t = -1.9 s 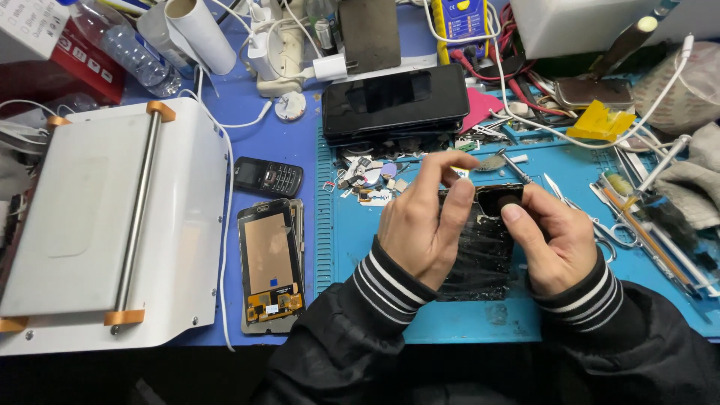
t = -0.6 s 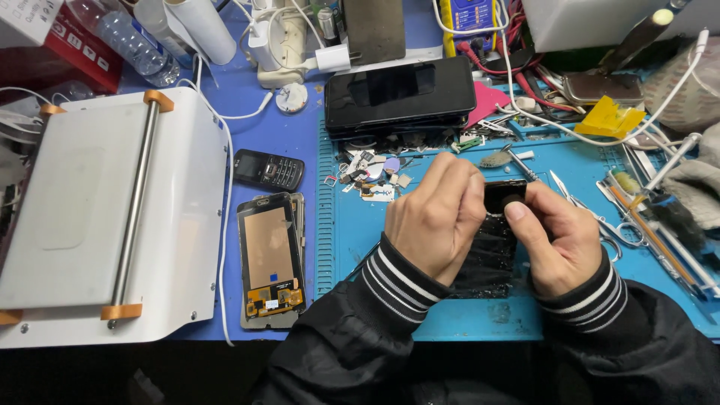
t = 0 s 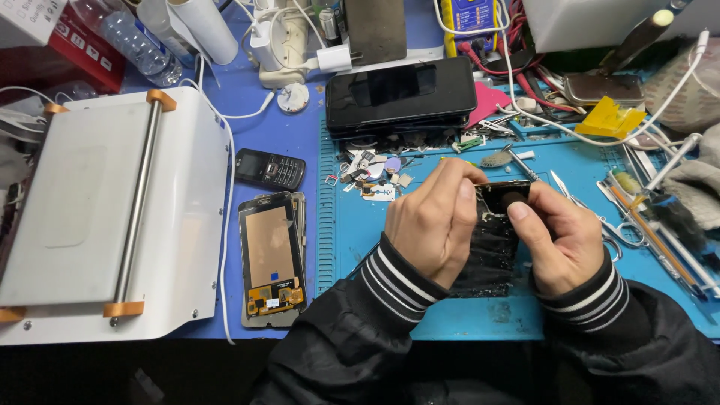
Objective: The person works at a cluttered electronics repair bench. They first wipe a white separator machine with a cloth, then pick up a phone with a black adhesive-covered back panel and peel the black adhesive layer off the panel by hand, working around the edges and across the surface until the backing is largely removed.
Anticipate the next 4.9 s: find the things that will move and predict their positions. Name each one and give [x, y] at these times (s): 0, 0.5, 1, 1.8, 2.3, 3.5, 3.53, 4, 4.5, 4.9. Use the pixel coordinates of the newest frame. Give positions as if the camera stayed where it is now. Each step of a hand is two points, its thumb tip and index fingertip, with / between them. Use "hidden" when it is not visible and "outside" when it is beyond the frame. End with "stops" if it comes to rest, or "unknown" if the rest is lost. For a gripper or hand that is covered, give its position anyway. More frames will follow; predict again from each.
left hand: [467, 183]/[479, 182] [475, 188]/[479, 180] [495, 200]/[480, 182] [468, 196]/[481, 175] [477, 190]/[467, 180] [497, 195]/[470, 184] [496, 192]/[468, 183] [462, 204]/[482, 169] [476, 188]/[467, 179] [479, 200]/[467, 161]
right hand: [516, 213]/[501, 205] [505, 189]/[508, 182] [531, 183]/[514, 179] [521, 197]/[519, 183] [513, 201]/[515, 185] stops

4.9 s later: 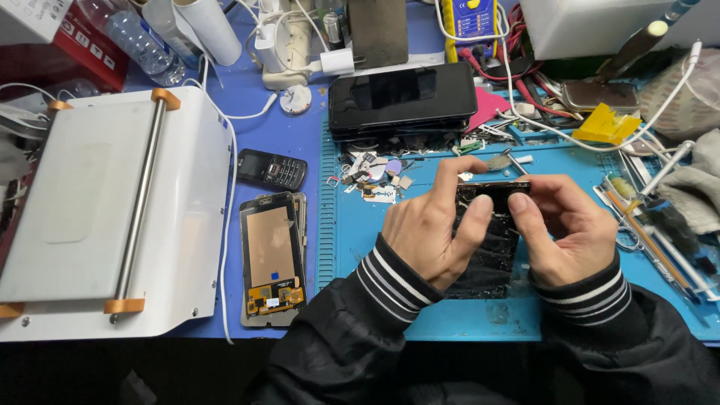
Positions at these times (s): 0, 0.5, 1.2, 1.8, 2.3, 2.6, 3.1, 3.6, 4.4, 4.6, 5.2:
left hand: [484, 201]/[472, 163] [467, 204]/[472, 163] [467, 203]/[475, 179] [466, 204]/[471, 188] [471, 192]/[469, 191] [478, 198]/[464, 170] [469, 198]/[465, 186] [494, 199]/[465, 190] [483, 192]/[458, 188] [465, 190]/[454, 187] [474, 188]/[450, 189]

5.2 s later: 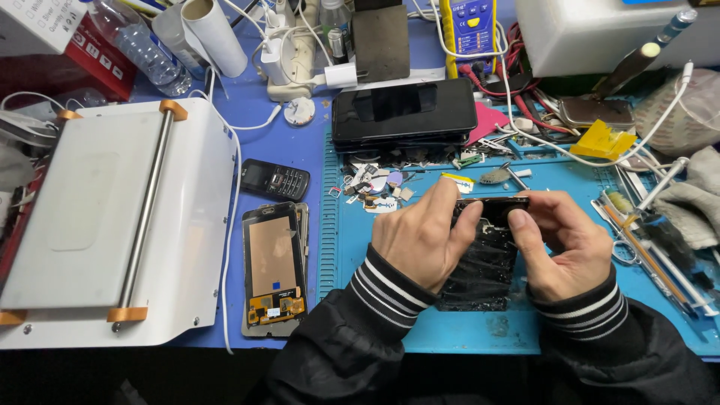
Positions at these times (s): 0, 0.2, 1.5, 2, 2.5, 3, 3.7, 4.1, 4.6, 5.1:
left hand: [475, 200]/[450, 201] [454, 199]/[449, 202] [462, 200]/[452, 206] [478, 205]/[452, 202] [452, 210]/[453, 201] [456, 205]/[448, 202] [457, 201]/[447, 208] [464, 212]/[446, 203] [447, 210]/[444, 203] [460, 203]/[429, 244]

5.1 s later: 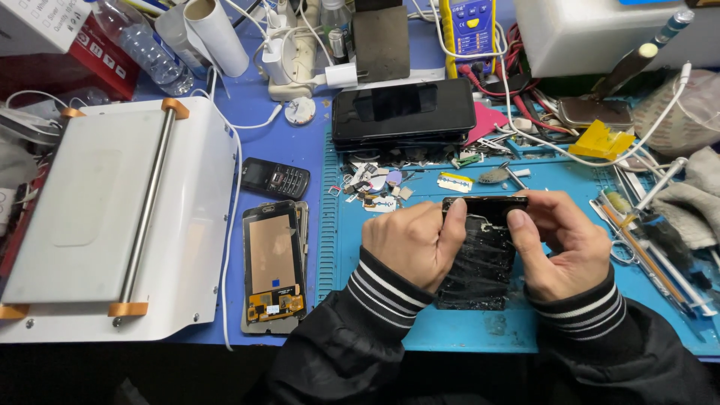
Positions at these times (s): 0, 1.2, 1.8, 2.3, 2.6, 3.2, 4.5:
left hand: [458, 201]/[428, 242] [442, 207]/[440, 191] [464, 206]/[442, 225] [443, 204]/[442, 212] [435, 204]/[423, 230] [449, 209]/[444, 215] [431, 272]/[410, 264]

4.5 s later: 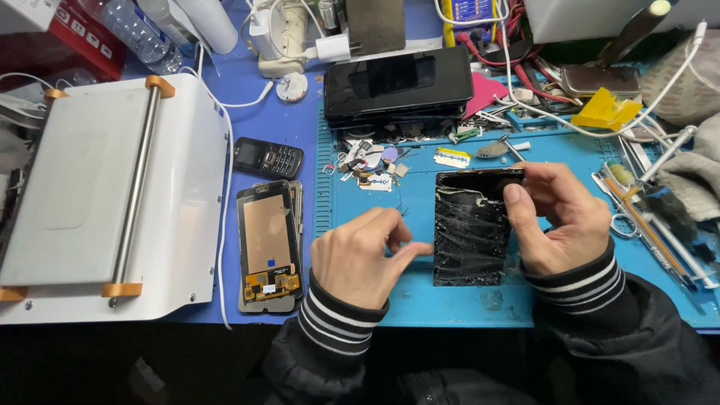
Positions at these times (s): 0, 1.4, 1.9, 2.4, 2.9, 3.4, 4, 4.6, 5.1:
left hand: [424, 244]/[402, 237] [434, 177]/[432, 172] [449, 174]/[429, 193] [426, 180]/[426, 187] [440, 176]/[424, 186] [422, 175]/[422, 190] [417, 169]/[433, 177] [429, 173]/[426, 184] [413, 173]/[412, 185]

